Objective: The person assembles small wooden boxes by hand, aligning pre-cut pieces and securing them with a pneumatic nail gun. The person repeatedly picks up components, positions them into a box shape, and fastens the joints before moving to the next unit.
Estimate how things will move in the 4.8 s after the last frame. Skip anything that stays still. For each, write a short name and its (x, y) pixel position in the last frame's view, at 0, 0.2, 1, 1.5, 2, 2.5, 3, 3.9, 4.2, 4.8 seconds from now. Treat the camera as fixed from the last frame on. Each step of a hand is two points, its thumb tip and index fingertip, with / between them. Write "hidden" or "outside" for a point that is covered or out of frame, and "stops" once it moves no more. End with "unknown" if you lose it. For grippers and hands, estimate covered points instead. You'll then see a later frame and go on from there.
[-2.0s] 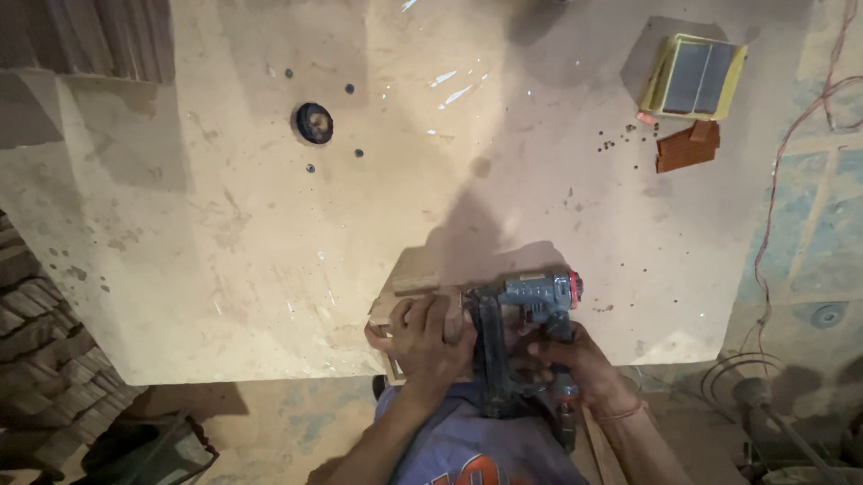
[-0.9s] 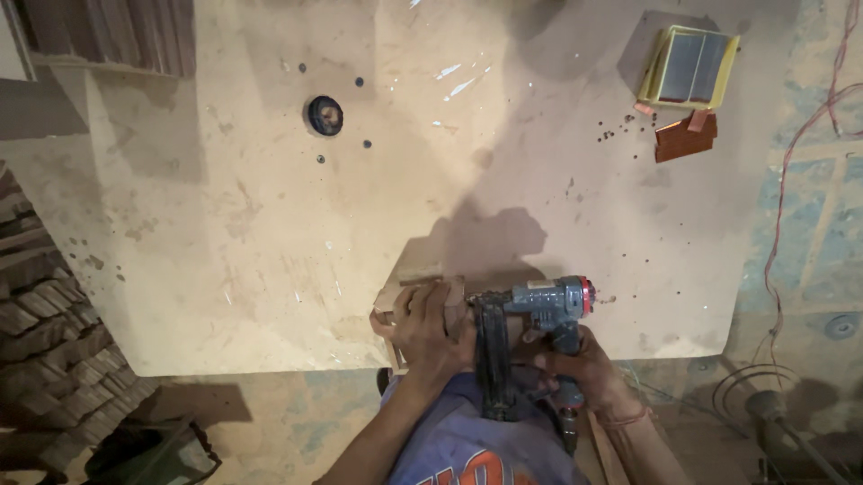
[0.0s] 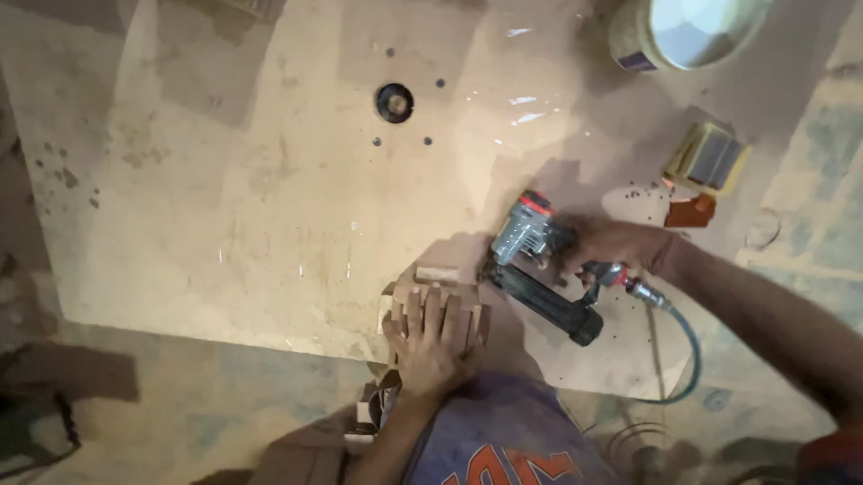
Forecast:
grey and red pneumatic nail gun: (542, 263) (533, 251) (547, 257) (550, 254) (492, 247) (461, 243) (470, 248) (477, 256) (443, 260) (523, 294)
left hand: (475, 337)/(452, 295) (475, 337)/(455, 296) (476, 336)/(457, 296) (484, 340)/(460, 296) (419, 313)/(400, 295) (419, 320)/(402, 295) (423, 323)/(405, 300) (408, 315)/(395, 296) (415, 319)/(397, 297) (468, 327)/(471, 338)
right hand: (559, 272)/(542, 248) (549, 259)/(534, 249) (567, 271)/(552, 262) (574, 270)/(571, 261) (508, 259)/(500, 252) (479, 251)/(488, 248) (490, 261)/(492, 260) (496, 275)/(496, 271) (472, 272)/(446, 265) (550, 337)/(537, 300)

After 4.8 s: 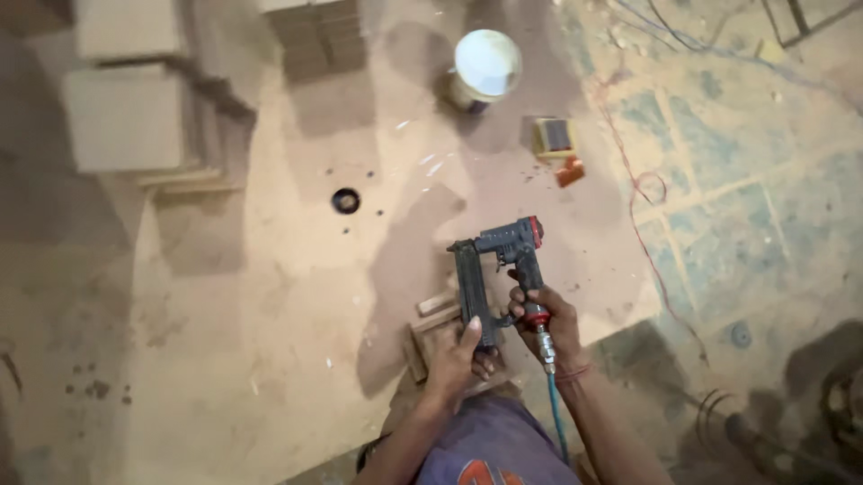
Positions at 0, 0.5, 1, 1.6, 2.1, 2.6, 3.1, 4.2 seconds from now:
grey and red pneumatic nail gun: (499, 276) (534, 271) (529, 272) (527, 287) (531, 282) (528, 288) (527, 287) (528, 298)
copper-colored nail strip: hidden hidden (556, 168) (505, 239) (505, 251) (504, 255) (502, 251) (501, 266)
left hand: (476, 321)/(485, 334) (514, 349)/(506, 359) (517, 354)/(503, 354) (531, 351)/(516, 351) (535, 362)/(518, 357) (528, 345)/(498, 335) (523, 341)/(491, 331) (527, 362)/(499, 351)
right hand: (535, 292)/(512, 277) (582, 224)/(580, 221) (557, 187)/(554, 182) (503, 241)/(506, 242) (518, 239)/(514, 221) (508, 250)/(514, 231) (508, 255)/(515, 234) (510, 276)/(514, 247)

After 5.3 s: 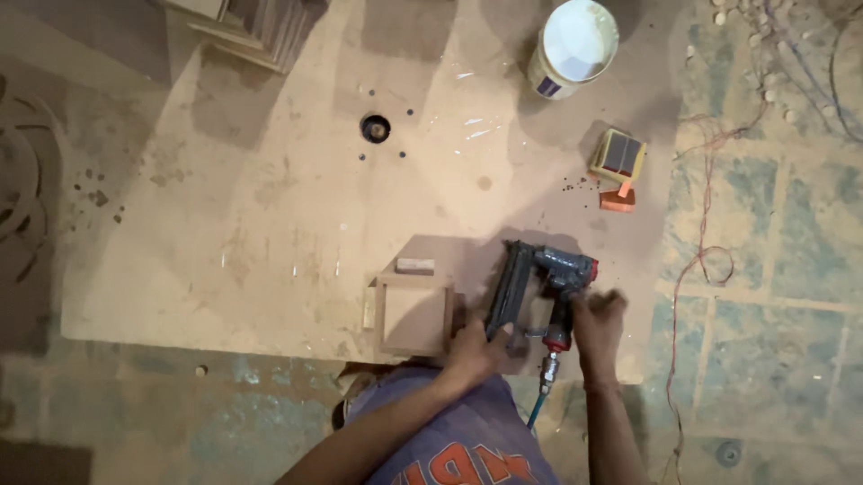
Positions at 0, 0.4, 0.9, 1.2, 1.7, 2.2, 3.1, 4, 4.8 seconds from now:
grey and red pneumatic nail gun: (537, 290) (542, 261) (440, 245) (445, 248) (449, 249) (458, 246) (342, 305) (343, 308) (338, 315)
left hand: (510, 328)/(492, 321) (441, 317)/(440, 316) (397, 312)/(383, 298) (395, 312)/(381, 297) (397, 313)/(383, 299) (400, 314)/(385, 300) (305, 298)/(323, 270) (310, 297)/(326, 273) (310, 300)/(317, 278)
right hand: (571, 293)/(585, 289) (548, 270)/(554, 279) (454, 248)/(464, 248) (461, 255)/(453, 255) (466, 257)/(457, 256) (472, 251)/(478, 251) (292, 328)/(357, 300) (303, 339)/(355, 314) (293, 351)/(347, 314)

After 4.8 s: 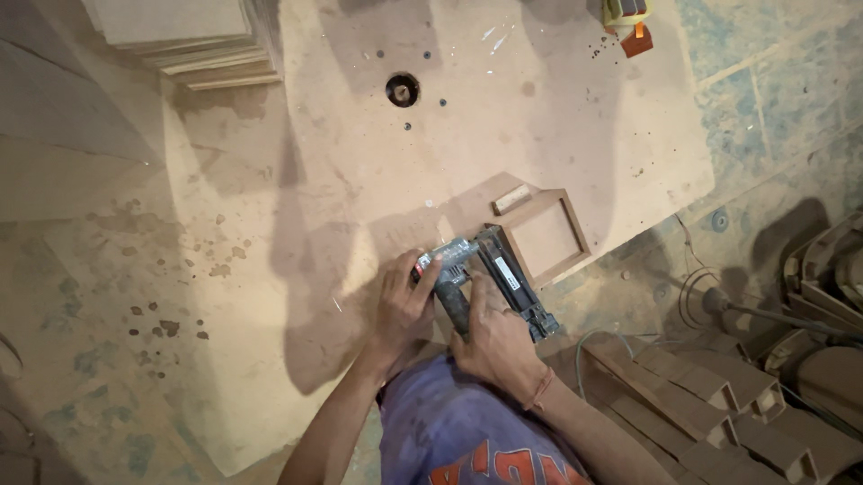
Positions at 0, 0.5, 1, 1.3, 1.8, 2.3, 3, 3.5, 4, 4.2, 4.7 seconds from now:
grey and red pneumatic nail gun: (475, 276) (475, 277) (586, 300) (652, 264) (603, 266) (600, 271) (574, 271) (596, 273) (634, 277) (612, 272) (603, 280)
left hand: (430, 284)/(438, 256) (431, 288)/(436, 264) (503, 291)/(498, 249) (564, 272)/(570, 216) (550, 263)/(554, 218) (540, 269)/(549, 216) (538, 268)/(553, 218) (539, 268)/(549, 217) (534, 268)/(546, 226) (526, 275)/(536, 230) (534, 282)/(545, 236)
right hand: (455, 333)/(484, 270) (458, 338)/(491, 274) (600, 357)/(613, 294) (653, 288)/(652, 272) (620, 279)/(613, 276) (617, 286)/(600, 277) (594, 297)/(569, 274) (618, 298)/(594, 272) (644, 295)/(628, 264) (632, 288)/(619, 283) (613, 291)/(606, 291)

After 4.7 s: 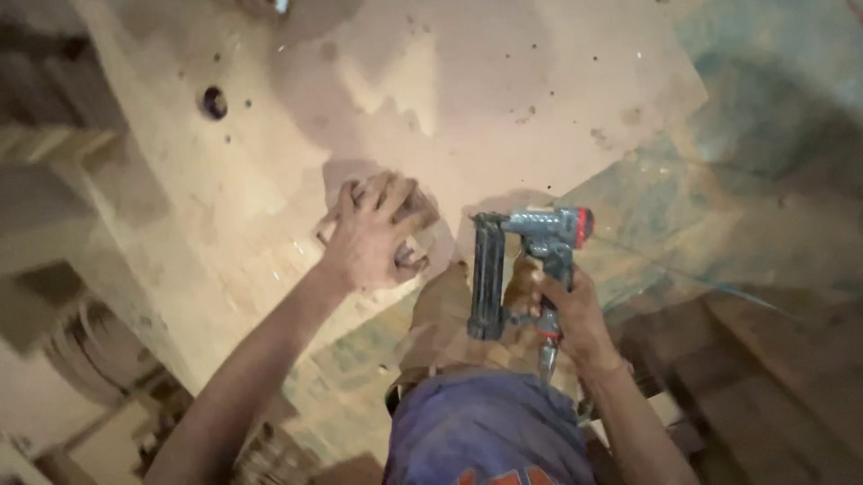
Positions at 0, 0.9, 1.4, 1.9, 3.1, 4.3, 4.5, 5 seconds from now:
grey and red pneumatic nail gun: (526, 261) (468, 343) (452, 336) (450, 336) (519, 314) (499, 244) (514, 228) (510, 216)
left hand: (417, 272)/(431, 214) (414, 282)/(425, 232) (413, 277)/(428, 228) (414, 279)/(427, 228) (428, 275)/(437, 225) (416, 252)/(416, 216) (414, 258)/(418, 219) (421, 252)/(420, 221)
right hand: (536, 277)/(533, 274) (464, 361)/(467, 342) (449, 357)/(452, 340) (445, 359)/(449, 346) (522, 352)/(528, 324) (518, 261)/(500, 247) (529, 246)/(510, 233) (532, 232)/(519, 226)

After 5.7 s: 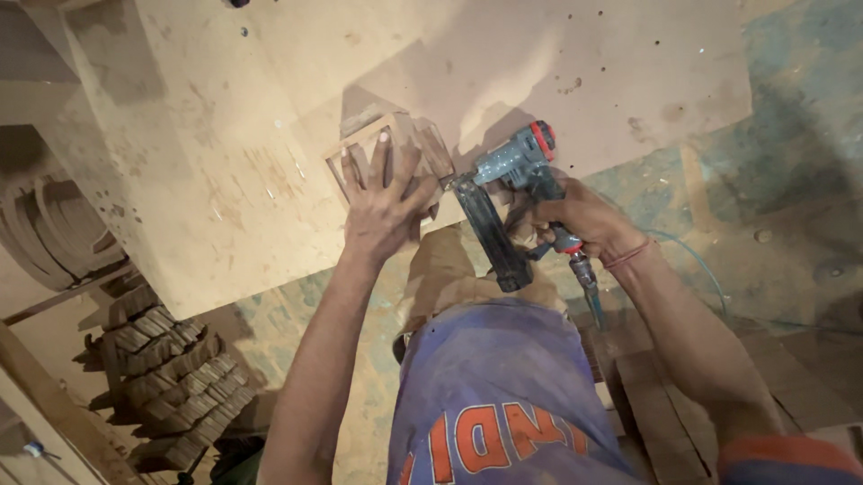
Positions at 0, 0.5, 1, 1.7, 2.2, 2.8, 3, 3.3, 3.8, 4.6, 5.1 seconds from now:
grey and red pneumatic nail gun: (510, 195) (510, 199) (512, 202) (508, 212) (507, 209) (504, 207) (505, 205) (505, 206) (507, 207) (506, 212) (516, 247)
left hand: (429, 210)/(432, 184) (428, 205)/(434, 182) (430, 210)/(441, 175) (442, 219)/(429, 197) (473, 215)/(461, 200) (475, 211)/(465, 198) (475, 213)/(468, 199) (474, 215)/(463, 196) (475, 218)/(463, 200) (471, 224)/(459, 204) (432, 249)/(421, 226)
right hand: (538, 217)/(521, 196) (538, 224)/(525, 216) (539, 229)/(520, 212) (497, 248)/(499, 191) (501, 276)/(500, 218) (510, 266)/(499, 217) (512, 263)/(506, 214) (511, 264)/(506, 217) (514, 268)/(506, 222) (515, 275)/(501, 224) (543, 282)/(519, 233)

